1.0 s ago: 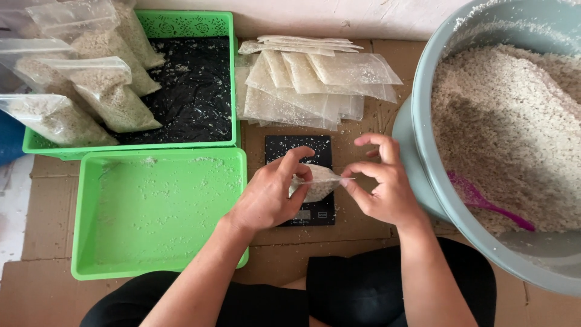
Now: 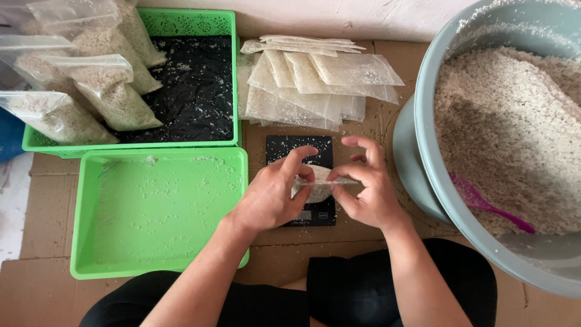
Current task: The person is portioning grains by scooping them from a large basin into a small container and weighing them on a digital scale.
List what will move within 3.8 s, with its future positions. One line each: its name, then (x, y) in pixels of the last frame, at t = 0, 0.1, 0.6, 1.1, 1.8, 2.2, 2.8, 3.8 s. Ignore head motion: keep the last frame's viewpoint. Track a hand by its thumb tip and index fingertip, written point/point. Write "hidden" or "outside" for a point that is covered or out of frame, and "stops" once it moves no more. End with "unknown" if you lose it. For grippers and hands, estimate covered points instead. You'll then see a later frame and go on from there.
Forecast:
left hand: (305, 188)/(315, 150) (306, 188)/(316, 151) (295, 184)/(309, 141) (282, 184)/(293, 139) (284, 185)/(291, 152) (293, 188)/(302, 160) (276, 184)/(287, 155) (296, 177)/(296, 175)
right hand: (330, 184)/(334, 185) (327, 185)/(331, 186) (331, 185)/(334, 185) (328, 183)/(333, 181) (329, 182)/(333, 180) (329, 182)/(333, 180) (330, 183)/(335, 180) (352, 208)/(350, 191)

